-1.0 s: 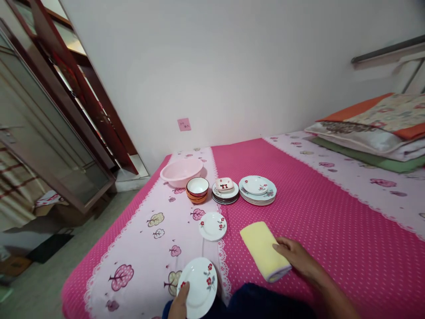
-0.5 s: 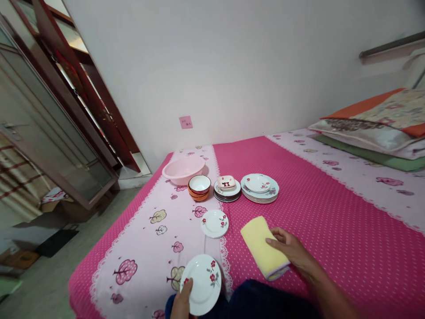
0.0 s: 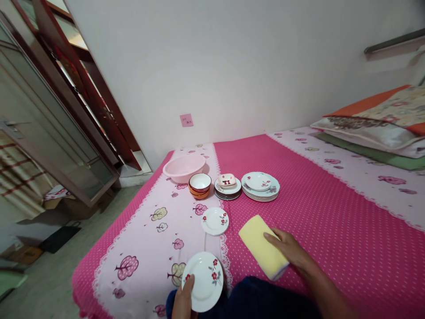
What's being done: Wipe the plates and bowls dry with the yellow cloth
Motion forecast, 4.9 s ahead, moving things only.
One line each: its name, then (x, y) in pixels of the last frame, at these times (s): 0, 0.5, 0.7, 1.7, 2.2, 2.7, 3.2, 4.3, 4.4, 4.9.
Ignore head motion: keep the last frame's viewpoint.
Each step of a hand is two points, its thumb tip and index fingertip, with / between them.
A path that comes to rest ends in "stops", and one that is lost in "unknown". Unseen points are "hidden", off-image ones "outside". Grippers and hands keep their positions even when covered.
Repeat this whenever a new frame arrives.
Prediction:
white plate with red flowers: (203, 281) (209, 271) (218, 264) (231, 258) (230, 269) (226, 249) hidden (235, 272) (233, 265) (218, 245)
folded yellow cloth: (264, 246) (265, 250) (269, 248) (234, 281) (247, 249) (242, 284) (233, 248) (238, 243) (248, 234) (251, 264)
left hand: (197, 274)/(198, 267) (198, 261)/(205, 255) (198, 248)/(214, 240) (206, 254)/(221, 247) (208, 246)/(228, 240) (209, 244)/(226, 244) unknown
right hand: (264, 235)/(262, 236) (260, 241)/(263, 240) (265, 237)/(263, 233) (230, 296)/(214, 291) (237, 257)/(224, 249) (230, 300)/(220, 292) (219, 263)/(210, 255) (238, 256)/(218, 242) (248, 246)/(230, 230) (250, 277)/(231, 270)

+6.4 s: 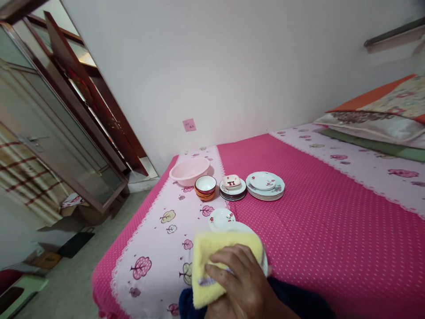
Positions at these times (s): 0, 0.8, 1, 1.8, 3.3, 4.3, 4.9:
white plate with red flowers: (242, 252) hidden hidden (237, 248) (234, 257) (242, 253) (246, 255)
folded yellow cloth: (225, 263) (239, 279) (236, 275) (268, 261) (257, 248) (280, 267) (261, 227)
right hand: (213, 280)/(206, 269) (232, 294)/(220, 288) (234, 290)/(217, 272) (265, 265)/(259, 246) (265, 254)/(254, 239) (263, 250)/(259, 233) (261, 226)/(252, 213)

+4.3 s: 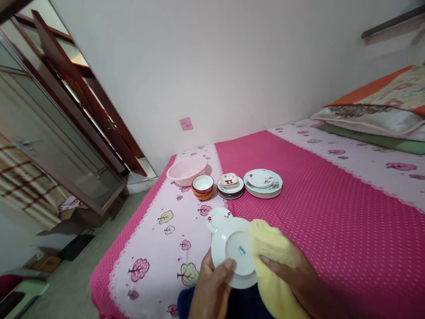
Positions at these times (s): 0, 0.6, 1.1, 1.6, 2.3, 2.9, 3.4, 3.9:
white plate with red flowers: (238, 253) (243, 255) (229, 244) (228, 243) (242, 262) (242, 251) (243, 259) (246, 265)
folded yellow cloth: (277, 267) (257, 226) (253, 232) (261, 271) (253, 240) (256, 269) (270, 228) (265, 237)
left hand: (234, 256)/(229, 234) (224, 235)/(236, 230) (208, 232)/(221, 222) (209, 232)/(234, 228) (217, 242)/(236, 233) (218, 244)/(239, 242) (215, 245)/(234, 235) (238, 259)/(237, 235)
right hand: (259, 250)/(256, 232) (257, 225)/(247, 212) (257, 238)/(245, 229) (257, 276)/(237, 267) (247, 242)/(231, 232) (246, 273)/(229, 263) (276, 232)/(263, 224) (266, 242)/(249, 231)

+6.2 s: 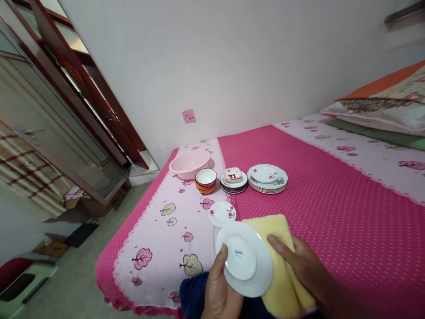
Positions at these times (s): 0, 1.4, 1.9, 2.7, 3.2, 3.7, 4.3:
white plate with red flowers: (244, 259) (237, 260) (241, 268) (250, 281) (239, 262) (243, 259) (245, 267)
folded yellow cloth: (282, 262) (249, 293) (249, 278) (255, 252) (278, 256) (248, 279) (262, 241)
left hand: (227, 244)/(236, 235) (214, 243)/(232, 240) unknown
right hand: (267, 232)/(262, 238) (263, 284)/(249, 275) (250, 297)/(238, 284) (247, 266)/(233, 258) (268, 264)/(250, 263) (236, 295)/(226, 292) (254, 248)/(239, 241)

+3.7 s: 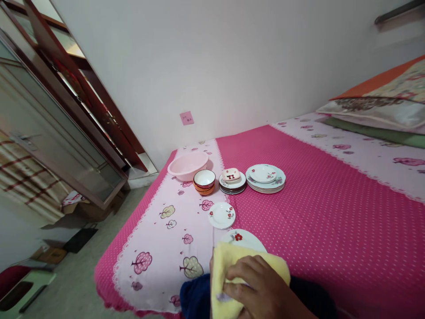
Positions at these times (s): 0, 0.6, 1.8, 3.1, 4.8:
white plate with red flowers: (242, 259) (244, 267) (238, 259) (239, 262) (248, 273)
folded yellow cloth: (247, 279) (260, 240) (254, 268) (260, 258) (256, 240)
left hand: (217, 258)/(221, 266) (219, 247)/(239, 237) (214, 246)/(232, 243) (213, 247)/(232, 237) (218, 246)/(239, 230)
right hand: (235, 296)/(225, 293) (253, 248)/(237, 241) (244, 276)/(226, 263) (252, 257)/(233, 246) (263, 249)/(248, 228)

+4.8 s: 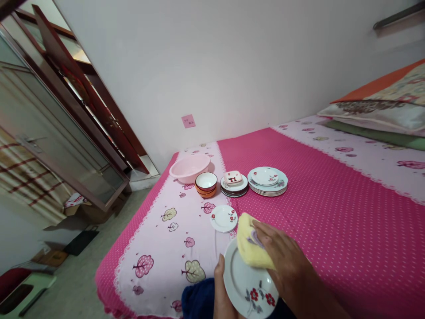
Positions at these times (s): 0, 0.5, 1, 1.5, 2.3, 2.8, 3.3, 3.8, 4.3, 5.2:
white plate with red flowers: (252, 277) (250, 269) (251, 274) (252, 279) (249, 269) (241, 255) (248, 270) (236, 253) (263, 290) (257, 278)
folded yellow cloth: (260, 244) (262, 244) (257, 283) (308, 261) (285, 270) (272, 270) (284, 271) (260, 278) (286, 274) (290, 275)
right hand: (267, 253)/(251, 231) (269, 253)/(252, 235) (244, 313)/(241, 308) (297, 240)/(287, 227) (269, 242)/(263, 231) (261, 243)/(257, 235) (266, 244)/(261, 236) (254, 254)/(251, 242) (273, 270)/(266, 248) (268, 262)/(256, 241)

